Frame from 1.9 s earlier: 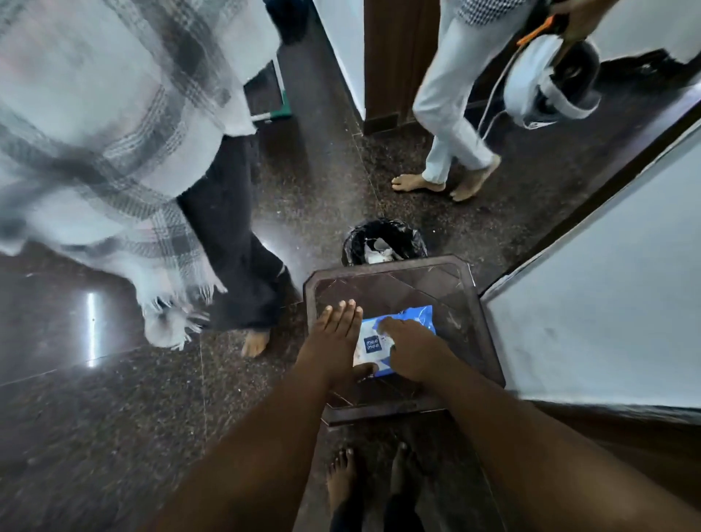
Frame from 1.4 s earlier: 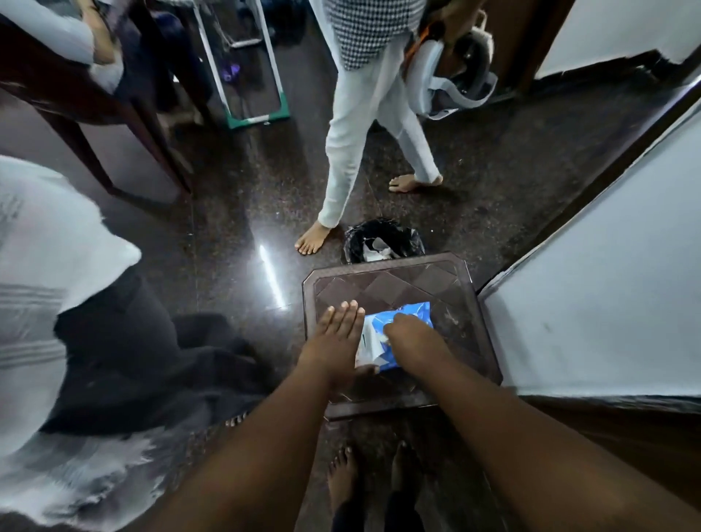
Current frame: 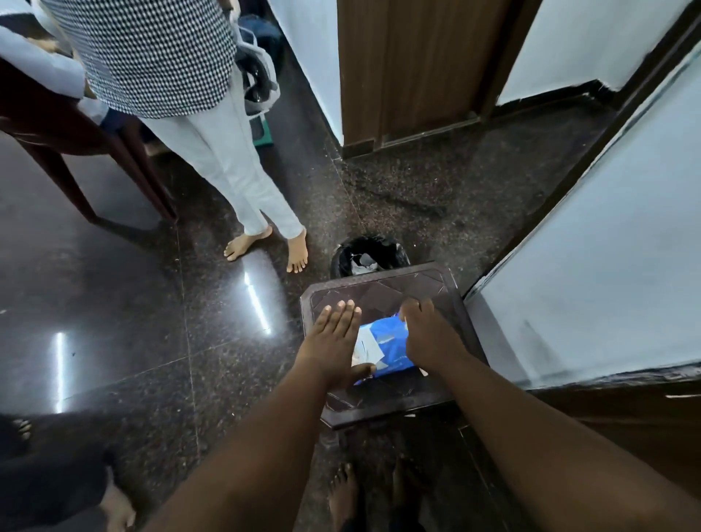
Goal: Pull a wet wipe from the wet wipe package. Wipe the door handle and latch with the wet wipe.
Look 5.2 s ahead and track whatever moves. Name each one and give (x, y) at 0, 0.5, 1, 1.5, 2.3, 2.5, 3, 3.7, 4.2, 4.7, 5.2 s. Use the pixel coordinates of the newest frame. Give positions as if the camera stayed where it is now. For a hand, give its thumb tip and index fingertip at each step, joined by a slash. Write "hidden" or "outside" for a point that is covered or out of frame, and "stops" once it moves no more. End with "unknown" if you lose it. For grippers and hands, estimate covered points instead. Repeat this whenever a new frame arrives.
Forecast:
white wet wipe: (422, 370) (502, 403) hidden hidden hidden hidden hidden hidden hidden hidden hidden
left hand: (375, 361)/(357, 304) (451, 411)/(418, 351) outside unknown
right hand: (419, 335)/(406, 317) (503, 409)/(495, 383) unknown

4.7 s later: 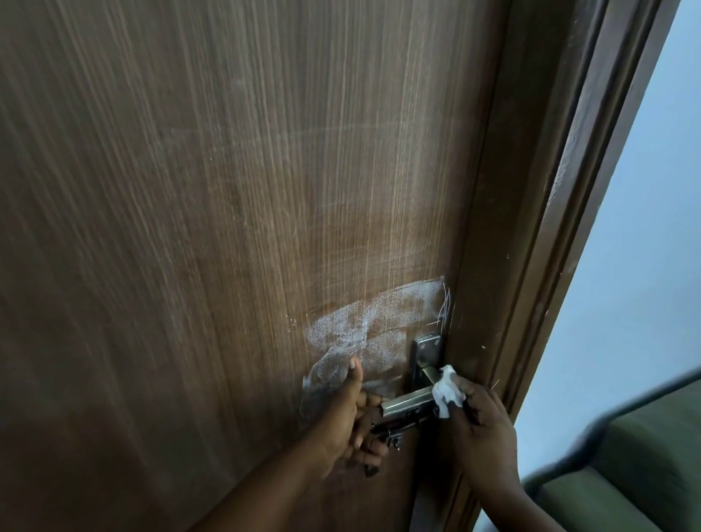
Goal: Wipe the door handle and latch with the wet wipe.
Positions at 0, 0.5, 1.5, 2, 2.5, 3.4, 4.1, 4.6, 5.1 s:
white wet wipe: (446, 390) (386, 407) (446, 408) (421, 408) (433, 400) (438, 376) (412, 422) (404, 381) (421, 425)
left hand: (358, 362)/(392, 405) (358, 361)/(403, 406) (360, 364)/(391, 406) (364, 366)/(392, 408) (364, 366)/(394, 407) (366, 366)/(392, 406) (367, 366)/(394, 408) stops
right hand: (445, 405)/(446, 377) (377, 435)/(372, 412) (441, 414)/(435, 401) (420, 413)/(413, 403) (430, 400)/(426, 392) (434, 374)/(430, 375) (415, 409)/(410, 403) (400, 385)/(397, 379) (422, 420)/(422, 430)

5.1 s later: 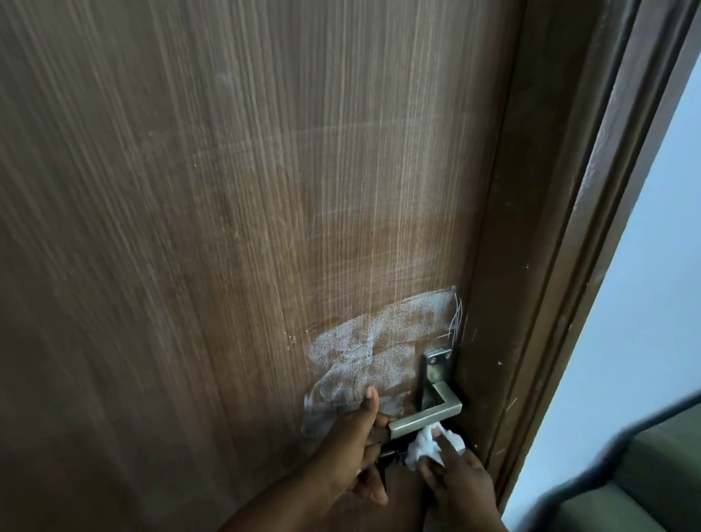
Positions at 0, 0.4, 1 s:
white wet wipe: (432, 444) (449, 350) (458, 343)
right hand: (432, 439)/(433, 450) (444, 375)/(437, 356) (464, 365)/(451, 351)

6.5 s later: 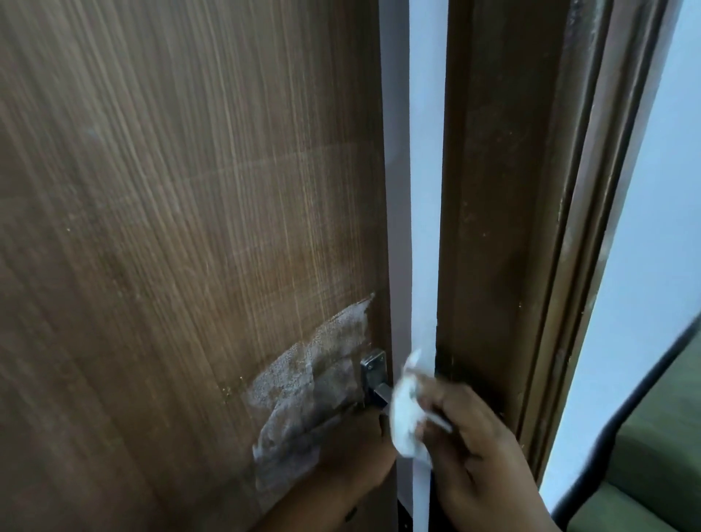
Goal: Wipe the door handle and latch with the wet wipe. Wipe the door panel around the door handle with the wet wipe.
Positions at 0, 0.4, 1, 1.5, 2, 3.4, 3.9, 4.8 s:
white wet wipe: hidden (470, 500) (466, 479) (476, 469) (457, 367) (304, 504) (286, 473) (431, 377)
brown wooden door with metal handle: (175, 346) (188, 385) (156, 449) (146, 488) (113, 489) stops
left hand: (394, 418)/(386, 399) (408, 434)/(406, 458) (447, 497)/(440, 504) (465, 475)/(447, 496) (453, 473)/(424, 483) (234, 454)/(245, 389) (232, 450)/(238, 383) (237, 444)/(240, 382)

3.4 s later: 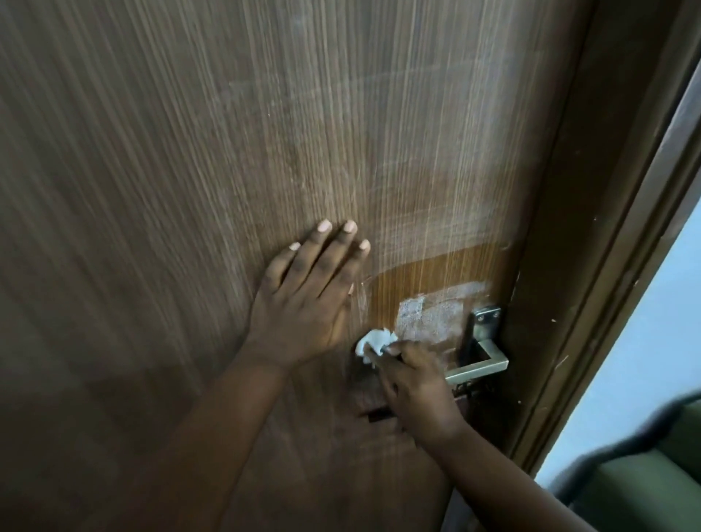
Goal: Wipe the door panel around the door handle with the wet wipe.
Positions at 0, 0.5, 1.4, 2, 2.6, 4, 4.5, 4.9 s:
white wet wipe: (376, 343) (369, 312) (495, 283) (394, 348) (377, 377) (460, 334) (446, 350) (386, 376)
left hand: (344, 276)/(358, 235) (341, 277)/(353, 231) (345, 274)/(355, 229) (354, 277)/(359, 230) (355, 280)/(357, 232) (361, 284)/(358, 236) stops
right hand: (379, 361)/(370, 346) (374, 331)/(368, 321) (490, 303)/(488, 291) (395, 373)/(385, 362) (380, 406)/(368, 399) (397, 382)/(442, 338) (380, 406)/(433, 347) (334, 449)/(378, 374)

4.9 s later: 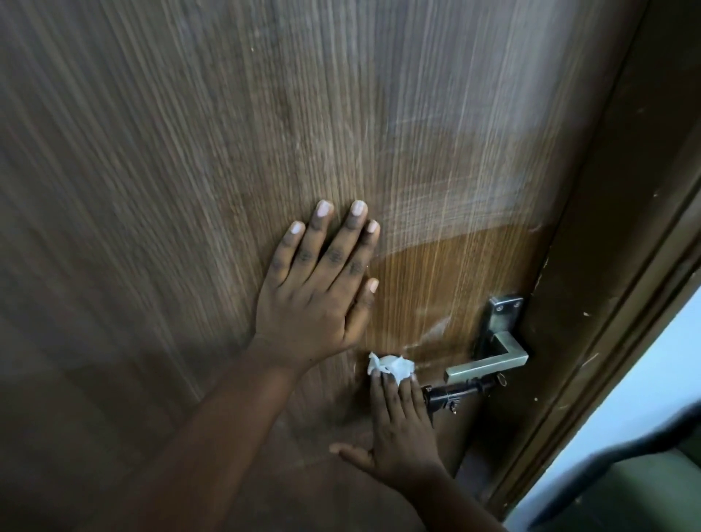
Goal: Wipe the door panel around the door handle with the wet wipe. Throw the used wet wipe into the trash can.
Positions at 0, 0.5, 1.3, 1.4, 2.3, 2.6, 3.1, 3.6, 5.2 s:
white wet wipe: (391, 366) (456, 314) (388, 346) (395, 319) (551, 223) (533, 272) (436, 314) (426, 334) hidden
left hand: (366, 269)/(364, 212) (367, 270)/(365, 213) (363, 271)/(365, 216) (358, 271)/(363, 216) (378, 274)/(364, 214) (379, 274)/(364, 215) (379, 280)/(366, 218) (353, 342)/(341, 277) unknown
right hand: (333, 442)/(383, 364) (361, 376)/(436, 314) (320, 437)/(372, 353) (312, 411)/(372, 327) (443, 294)/(534, 231) (485, 305)/(514, 280) (438, 342)/(428, 329) (436, 360)/(428, 335) unknown

